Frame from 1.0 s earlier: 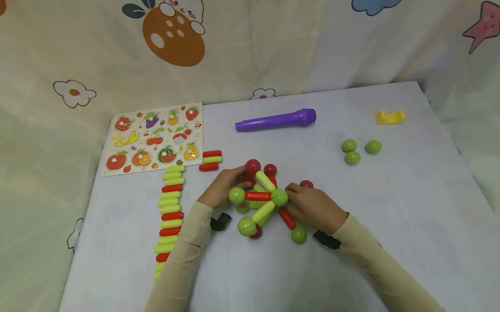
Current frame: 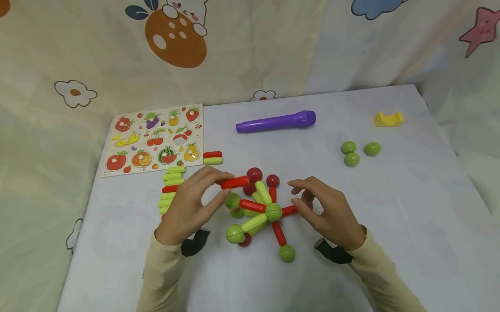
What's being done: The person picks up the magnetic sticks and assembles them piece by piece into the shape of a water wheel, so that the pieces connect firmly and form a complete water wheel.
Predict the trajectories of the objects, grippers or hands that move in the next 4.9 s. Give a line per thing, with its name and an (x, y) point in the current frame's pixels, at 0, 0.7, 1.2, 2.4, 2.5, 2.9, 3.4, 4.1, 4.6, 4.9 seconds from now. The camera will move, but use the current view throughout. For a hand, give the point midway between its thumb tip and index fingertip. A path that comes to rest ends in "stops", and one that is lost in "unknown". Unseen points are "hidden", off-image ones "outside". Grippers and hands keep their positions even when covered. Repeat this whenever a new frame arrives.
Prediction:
red magnetic stick: (235, 183) (293, 233) (282, 230) (284, 234) (284, 234) (284, 234) (284, 234) (284, 234) (287, 239) (284, 238)
lime green magnetic stick: (213, 160) (213, 160) (213, 160) (213, 160) (213, 160) (216, 160) (222, 164) (297, 237) (288, 257) (289, 256)
left hand: (235, 186) (263, 216) (256, 213) (247, 219) (232, 198) (216, 167) (223, 168) (283, 236) (286, 240) (284, 235)
right hand: (292, 196) (302, 246) (292, 242) (339, 181) (339, 181) (337, 183) (335, 186) (301, 239) (287, 260) (288, 259)

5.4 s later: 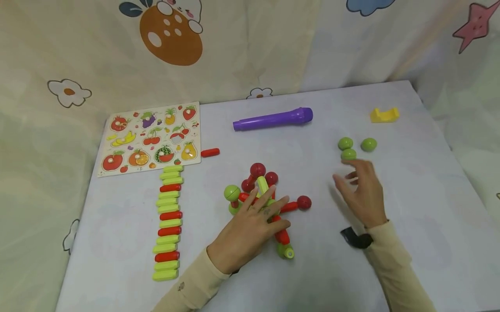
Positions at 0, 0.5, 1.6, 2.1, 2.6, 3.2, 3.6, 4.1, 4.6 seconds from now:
red magnetic stick: (210, 153) (210, 153) (210, 153) (214, 151) (220, 160) (290, 193) (293, 202) (290, 203) (288, 201)
green magnetic ball: (348, 155) (321, 186) (291, 253) (291, 253) (291, 253) (291, 253) (291, 253) (294, 253) (298, 250)
left hand: (281, 233) (282, 233) (252, 200) (216, 154) (224, 161) (278, 185) (262, 167) (252, 174) (248, 174)
right hand: (339, 173) (323, 188) (306, 242) (316, 232) (315, 218) (295, 195) (299, 202) (295, 203) (292, 198)

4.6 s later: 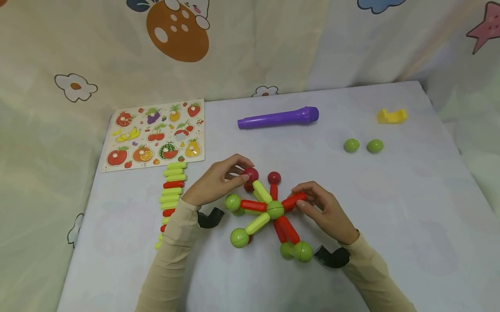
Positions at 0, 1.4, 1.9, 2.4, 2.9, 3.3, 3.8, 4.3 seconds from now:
green magnetic ball: (352, 146) (352, 146) (352, 146) (352, 146) (352, 146) (352, 146) (339, 156) (315, 194)
lime green magnetic stick: hidden (164, 276) (244, 248) (295, 244) (311, 200) stops
left hand: (253, 173) (166, 282) (241, 256) (296, 250) (259, 223) (262, 207) (290, 209) (295, 208)
right hand: (297, 198) (324, 186) (304, 223) (296, 243) (316, 202) (333, 179) (339, 157) (319, 194)

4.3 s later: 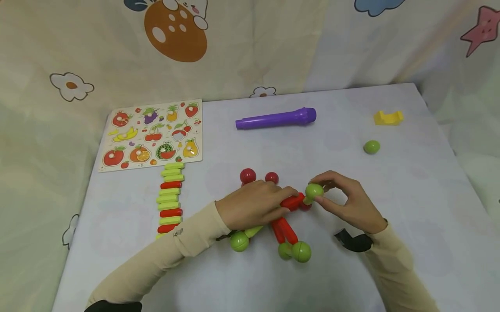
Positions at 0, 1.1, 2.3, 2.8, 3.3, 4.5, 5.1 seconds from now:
lime green magnetic stick: (167, 262) (167, 262) (197, 214) (281, 187) (276, 185) (273, 189) (273, 189)
left hand: (294, 206) (278, 198) (200, 222) (278, 191) (274, 199) (177, 182) (183, 167)
right hand: (317, 192) (368, 144) (378, 141) (289, 182) (277, 177) (305, 164) (318, 164)

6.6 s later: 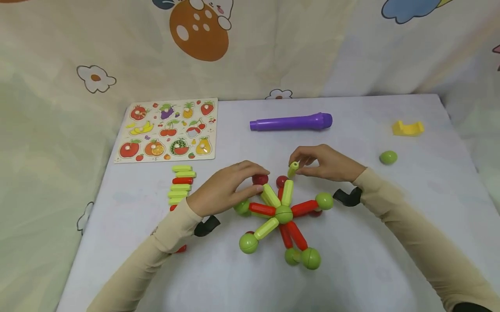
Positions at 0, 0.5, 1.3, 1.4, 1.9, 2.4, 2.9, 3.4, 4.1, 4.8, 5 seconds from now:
green magnetic ball: (388, 158) (388, 158) (388, 156) (386, 157) (297, 163) (287, 172) stops
lime green magnetic stick: (293, 169) (285, 173) (283, 175) (283, 175) (283, 175) hidden hidden hidden hidden hidden hidden
left hand: (268, 182) (265, 183) (260, 186) (260, 186) (261, 185) (260, 184) (261, 184) (262, 182) (222, 196) (180, 256) (181, 257)
right hand: (297, 169) (288, 175) (383, 149) (385, 155) (300, 165) (286, 175) (284, 177) (282, 179) (321, 185) (304, 252) (303, 252)

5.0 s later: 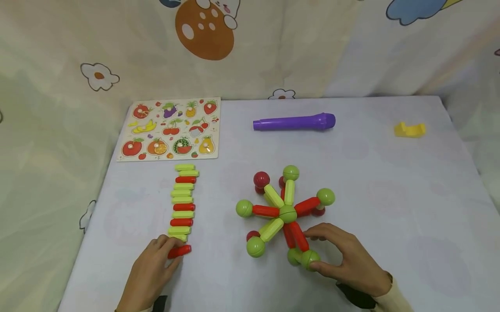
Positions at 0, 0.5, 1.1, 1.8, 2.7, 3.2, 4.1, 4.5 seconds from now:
green magnetic ball: (310, 260) (309, 260) (310, 260) (310, 259) (300, 262) stops
red magnetic stick: (180, 251) (233, 253) (284, 257) (292, 258) (278, 254) stops
lime green magnetic stick: (180, 238) (180, 238) (180, 238) (180, 238) (180, 238) (180, 238) (192, 235) (239, 228)
left hand: (184, 256) (239, 255) (286, 259) (290, 257) (277, 256) (256, 247) (195, 241) (241, 232)
right hand: (308, 251) (308, 248) (306, 247) (303, 249) (294, 264) (291, 261) (294, 261) (296, 260)

